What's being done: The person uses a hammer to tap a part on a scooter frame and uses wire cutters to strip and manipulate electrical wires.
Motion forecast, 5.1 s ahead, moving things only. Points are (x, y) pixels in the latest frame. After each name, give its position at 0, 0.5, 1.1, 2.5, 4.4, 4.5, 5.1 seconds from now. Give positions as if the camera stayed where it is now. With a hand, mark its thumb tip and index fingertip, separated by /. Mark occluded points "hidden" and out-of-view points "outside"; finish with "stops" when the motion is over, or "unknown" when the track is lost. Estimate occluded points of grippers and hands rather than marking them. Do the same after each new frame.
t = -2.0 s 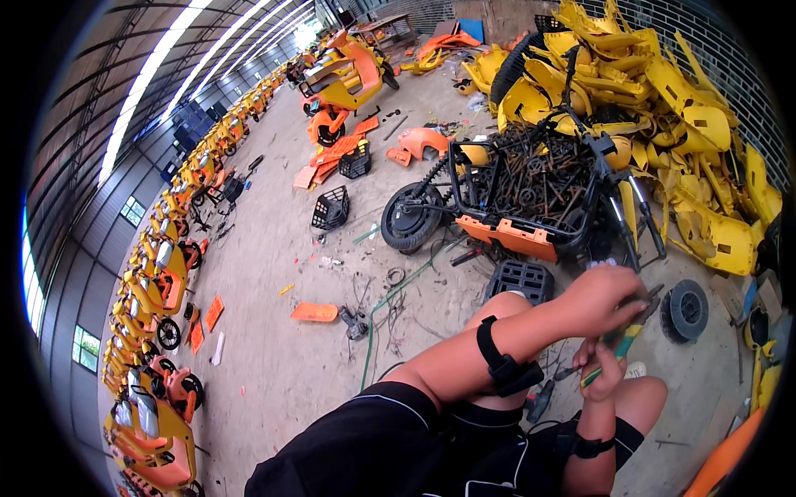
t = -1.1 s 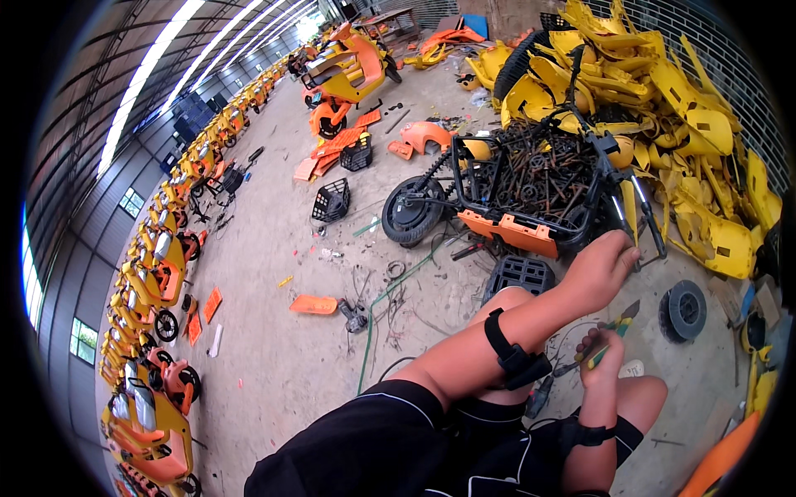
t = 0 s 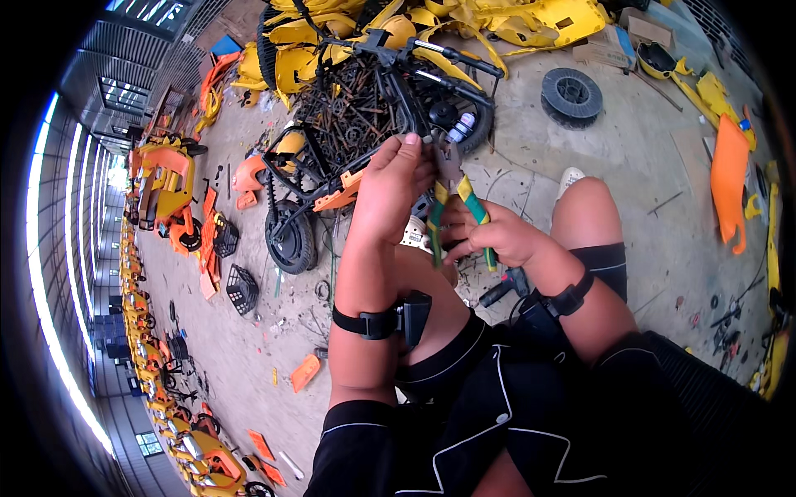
green and yellow handled pliers: (455, 193) (457, 194) (456, 197) (461, 180) (465, 173) (465, 173) (474, 173)
small dark metal socket bit: (427, 139) (426, 139) (423, 139) (438, 139) (451, 144) stops
left hand: (409, 133)/(428, 141) (409, 132)/(430, 138) (408, 134)/(429, 141) (434, 143)/(431, 139) (449, 152)/(444, 139) (449, 152)/(444, 139) (458, 155)/(446, 133)
right hand: (467, 244)/(431, 212) (479, 250)/(429, 211) (483, 255)/(425, 216) (469, 231)/(442, 188) (466, 224)/(452, 168) (466, 223)/(452, 167) (472, 213)/(465, 179)

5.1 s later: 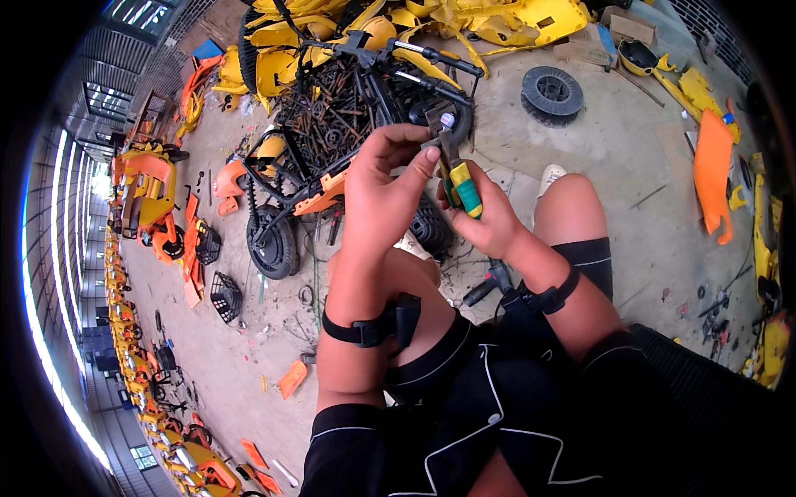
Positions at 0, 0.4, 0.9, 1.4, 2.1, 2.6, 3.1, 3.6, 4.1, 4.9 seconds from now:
green and yellow handled pliers: (454, 171) (463, 171) (482, 156) (526, 151) (494, 154) (442, 160) (413, 176) (412, 191) (411, 196) (419, 196)
small dark metal socket bit: (432, 144) (441, 145) (451, 128) (484, 119) (458, 121) (400, 143) (370, 184) (381, 179) (378, 173) (379, 167)
left hand: (436, 154)/(425, 132) (469, 156)/(457, 142) (473, 143)/(452, 122) (485, 147)/(474, 120) (445, 133)/(442, 116) (381, 157)/(372, 148) (355, 184)/(357, 163) (377, 188)/(361, 175) (365, 194)/(355, 179) (364, 201)/(361, 181)
right hand: (453, 212)/(444, 178) (447, 212)/(446, 158) (465, 213)/(455, 168) (514, 208)/(506, 176) (477, 210)/(475, 168) (442, 212)/(423, 152) (465, 182)/(438, 107) (442, 227)/(408, 159) (448, 255)/(408, 189) (421, 251)/(407, 177)

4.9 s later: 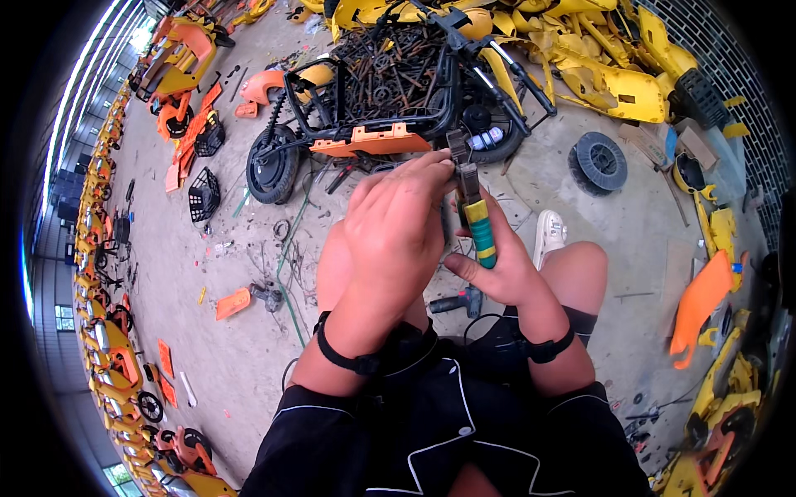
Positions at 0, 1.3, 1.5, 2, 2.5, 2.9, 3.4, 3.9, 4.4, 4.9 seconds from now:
green and yellow handled pliers: (471, 205) (488, 225) (490, 221) (493, 222) (507, 212) (496, 202) (484, 195) (488, 208) stops
small dark metal socket bit: (456, 160) (475, 185) (475, 183) (476, 182) (442, 162) (438, 161) (452, 165) (474, 176) (478, 177) (481, 174)
left hand: (431, 187)/(444, 169) (459, 200)/(458, 179) (471, 200)/(466, 174) (474, 194)/(467, 177) (428, 164)/(449, 155) (413, 156)/(450, 158) (450, 171)/(457, 155) (469, 192)/(465, 172) stops
right hand: (447, 258)/(469, 181) (458, 270)/(468, 220) (462, 267)/(472, 214) (458, 269)/(469, 227) (474, 255)/(476, 216) (473, 251)/(467, 207) (478, 264)/(471, 198) (477, 277)/(466, 202) (490, 264)/(490, 189) (488, 265)/(493, 192)

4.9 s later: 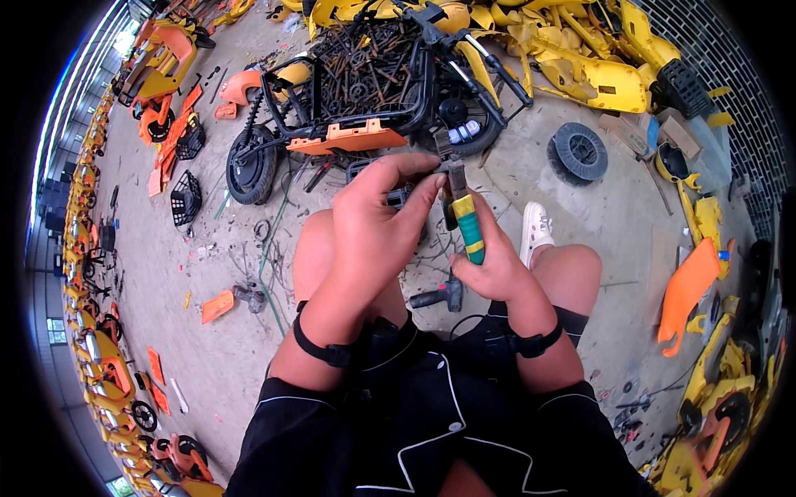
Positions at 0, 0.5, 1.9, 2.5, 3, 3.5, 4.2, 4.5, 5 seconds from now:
green and yellow handled pliers: (459, 203) (455, 203) (451, 198) (445, 205) (445, 212) (439, 208) (440, 214) (433, 205) (431, 211)
small dark metal socket bit: (444, 165) (446, 165) (441, 171) (430, 165) (425, 171) (420, 170) (427, 177) (416, 172) (411, 175)
left hand: (435, 183)/(429, 165) (430, 183)/(431, 169) (457, 201)/(435, 149) (426, 185)/(419, 152) (416, 184)/(408, 166) (411, 180)/(403, 172) (413, 191)/(410, 180) (405, 187)/(402, 175) (407, 191)/(407, 177)
right hand: (456, 257)/(459, 183) (458, 262)/(455, 187) (428, 262)/(427, 197) (418, 253)/(424, 222) (422, 258)/(428, 231) (426, 255)/(416, 222) (414, 251)/(403, 232) (412, 244)/(409, 235) (417, 254)/(415, 242)

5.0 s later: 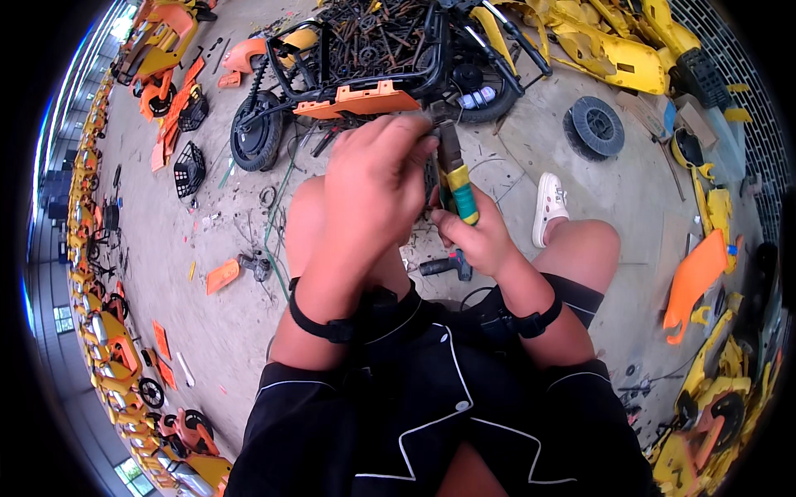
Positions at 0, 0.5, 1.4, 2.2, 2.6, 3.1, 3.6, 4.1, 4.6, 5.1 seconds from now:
green and yellow handled pliers: (453, 173) (446, 167) (438, 170) (447, 174) (490, 150) (468, 151) (463, 161) (460, 174) stops
small dark metal socket bit: (434, 132) (413, 132) (415, 138) (431, 151) (410, 146) (412, 140) (439, 141) (450, 146) (445, 151) (449, 155)
left hand: (431, 148)/(432, 132) (409, 141)/(405, 133) (409, 146)/(410, 140) (418, 150)/(419, 141) (398, 142)/(421, 152) (395, 131)/(426, 142) (441, 158)/(432, 129) (451, 165)/(441, 140) (430, 161)/(436, 140) (437, 165)/(441, 142)
right hand: (437, 218)/(434, 205) (451, 216)/(440, 189) (433, 221)/(429, 166) (430, 211)/(431, 188) (471, 187)/(454, 156) (455, 200)/(449, 156) (448, 209)/(451, 144) (451, 218)/(456, 139) (465, 201)/(489, 122) (464, 206)/(491, 124)

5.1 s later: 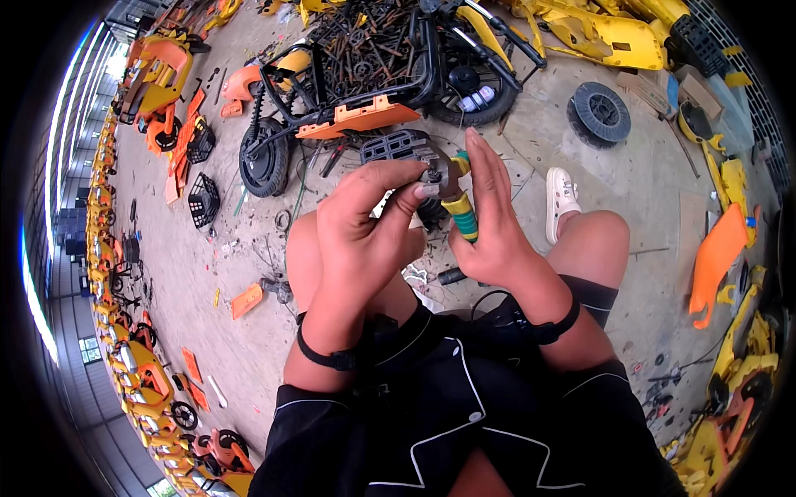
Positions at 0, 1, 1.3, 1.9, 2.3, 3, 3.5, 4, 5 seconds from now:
small dark metal socket bit: (433, 178) (423, 162) (422, 163) (422, 155) (423, 160) (408, 162) (418, 167) (417, 167) (429, 168)
left hand: (420, 190)/(420, 168) (419, 179)/(413, 167) (420, 178)/(414, 167) (420, 172)/(413, 161) (423, 177)/(414, 165) (414, 183)/(400, 174) (419, 184)/(409, 181) (420, 176)/(413, 183) (428, 184)/(418, 175)
right hand: (460, 223)/(472, 138) (451, 237)/(437, 176) (452, 233)/(437, 180) (439, 233)/(423, 196) (441, 232)/(429, 202) (437, 245)/(424, 220) (444, 253)/(425, 205) (450, 257)/(429, 191) (457, 263)/(443, 180)

